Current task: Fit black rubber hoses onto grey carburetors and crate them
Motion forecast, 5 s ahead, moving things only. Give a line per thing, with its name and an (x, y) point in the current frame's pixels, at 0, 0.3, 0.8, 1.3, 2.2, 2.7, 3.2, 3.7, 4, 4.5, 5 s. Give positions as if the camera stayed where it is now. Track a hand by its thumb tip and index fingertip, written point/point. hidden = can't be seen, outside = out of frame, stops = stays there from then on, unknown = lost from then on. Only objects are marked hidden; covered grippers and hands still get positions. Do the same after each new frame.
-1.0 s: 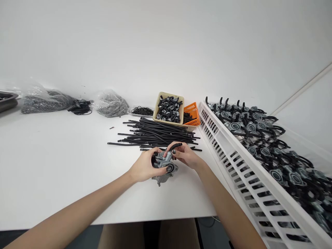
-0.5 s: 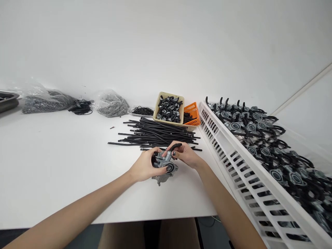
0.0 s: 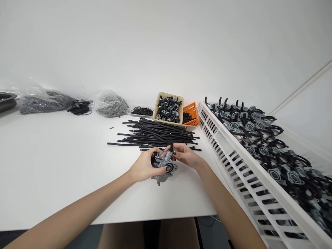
right hand: (173, 153)/(166, 152) (173, 152)/(165, 152) (171, 154)/(165, 152) (172, 152)/(166, 152) (171, 152)/(165, 152) (166, 154)/(165, 149) (172, 151)/(171, 149) (171, 150)/(168, 150) (169, 153)/(163, 146) (170, 153)/(164, 146) (171, 155)/(166, 152)

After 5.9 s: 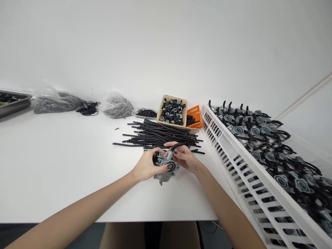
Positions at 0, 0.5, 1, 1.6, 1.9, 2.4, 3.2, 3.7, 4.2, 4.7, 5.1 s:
grey metal carburetor: (165, 167) (165, 167) (166, 167) (166, 169) (165, 173) (164, 167) (152, 141) (149, 138) (152, 143) (153, 147) (153, 147)
carburetor cap with curved black elbow: (173, 148) (172, 148) (172, 148) (173, 148) (177, 152) (172, 147) (148, 121) (144, 118) (150, 125) (152, 129) (151, 128)
long black rubber hose: hidden hidden hidden hidden hidden hidden (169, 154) (189, 134) (222, 132) (185, 143) (173, 149)
left hand: (166, 166)/(166, 158) (167, 167)/(166, 157) (168, 167)/(165, 157) (168, 168)/(166, 158) (169, 170)/(169, 160) (168, 164)/(168, 155) (145, 132)/(155, 134) (145, 133)/(150, 132) (150, 136)/(151, 136) (150, 142)/(152, 138) (149, 141)/(149, 138)
right hand: (173, 153)/(169, 151) (173, 153)/(169, 152) (172, 154)/(165, 153) (173, 148)/(169, 142) (177, 151)/(173, 150) (171, 153)/(165, 151) (169, 154)/(167, 154) (187, 138)/(188, 132) (204, 132)/(204, 129) (177, 139)/(179, 145) (162, 149)/(166, 155)

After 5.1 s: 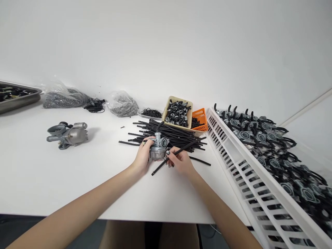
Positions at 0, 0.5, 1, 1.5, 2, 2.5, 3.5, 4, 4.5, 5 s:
grey metal carburetor: (159, 147) (158, 147) (156, 146) (154, 146) (154, 146) (155, 147) (158, 149) (160, 151) (162, 155) (162, 147)
carburetor cap with curved black elbow: (158, 129) (157, 129) (154, 128) (151, 128) (150, 128) (153, 128) (160, 128) (163, 129) (167, 134) (163, 126)
long black rubber hose: (179, 151) (195, 150) (197, 156) (208, 172) (201, 185) (200, 161) (174, 139) (169, 153) (169, 163) (159, 148)
right hand: (169, 150)/(172, 156) (170, 150)/(173, 158) (167, 154)/(169, 162) (164, 155)/(167, 164) (164, 153)/(167, 164) (165, 152)/(165, 160) (165, 152)/(174, 142) (165, 158)/(170, 146) (170, 171)/(171, 135) (171, 149)/(175, 134)

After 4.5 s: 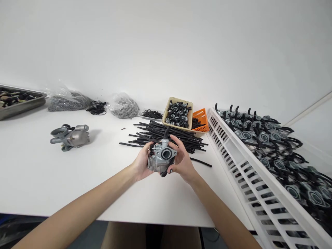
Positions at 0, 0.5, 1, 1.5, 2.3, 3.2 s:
grey metal carburetor: (161, 156) (161, 148) (154, 144) (156, 145) (160, 147) (159, 150)
carburetor cap with curved black elbow: (166, 136) (162, 127) (157, 127) (158, 127) (164, 130) (165, 133)
long black rubber hose: (169, 164) (159, 149) (158, 145) (162, 146) (163, 146) (160, 154)
left hand: (155, 143)/(164, 150) (157, 141)/(160, 136) (157, 140)/(149, 132) (158, 141)/(151, 133) (161, 143)/(157, 135) (155, 142)/(158, 136)
right hand: (168, 172)/(170, 136) (170, 151)/(175, 135) (165, 157)/(164, 156) (170, 152)/(169, 153) (164, 153)/(167, 137) (159, 163)/(167, 139)

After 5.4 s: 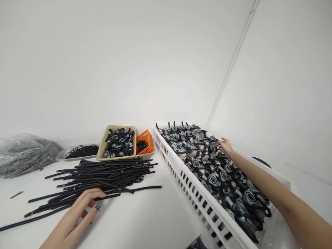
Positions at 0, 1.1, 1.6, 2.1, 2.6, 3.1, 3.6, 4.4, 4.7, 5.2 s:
grey metal carburetor: (215, 147) (214, 143) (209, 140) hidden hidden hidden hidden hidden hidden hidden
grey metal carburetor: outside outside outside outside outside outside outside outside (106, 224) (107, 217)
carburetor cap with curved black elbow: hidden hidden hidden hidden hidden (119, 153) (125, 153) (125, 171) (126, 171) (114, 193)
left hand: (96, 205)/(103, 194) (99, 206)/(105, 197) (100, 215)/(105, 213) (101, 230)/(103, 233) (101, 227)/(98, 231) outside unknown
right hand: (216, 141)/(221, 137) (216, 138)/(221, 134) (221, 136)/(221, 133) outside (115, 156)/(114, 156) (115, 156)/(115, 155) (123, 155)/(122, 150) (120, 173)/(125, 166) (119, 175)/(123, 169) (110, 199)/(107, 199)

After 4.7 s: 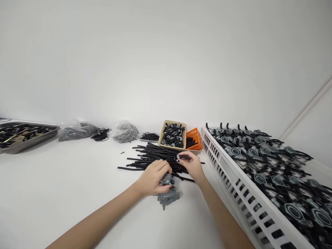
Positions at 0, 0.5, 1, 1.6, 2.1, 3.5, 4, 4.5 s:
grey metal carburetor: (168, 191) (167, 186) (166, 184) stops
carburetor cap with curved black elbow: (182, 158) (175, 170) (173, 168) stops
left hand: (174, 185)/(170, 176) (166, 190)/(168, 176) (164, 183)/(167, 174) stops
right hand: (177, 159)/(179, 155) (173, 174)/(170, 173) (171, 170)/(168, 168) (171, 168)/(167, 168) (169, 170)/(171, 169) (171, 166)/(166, 170) (170, 169)/(171, 168) (171, 166)/(169, 166)

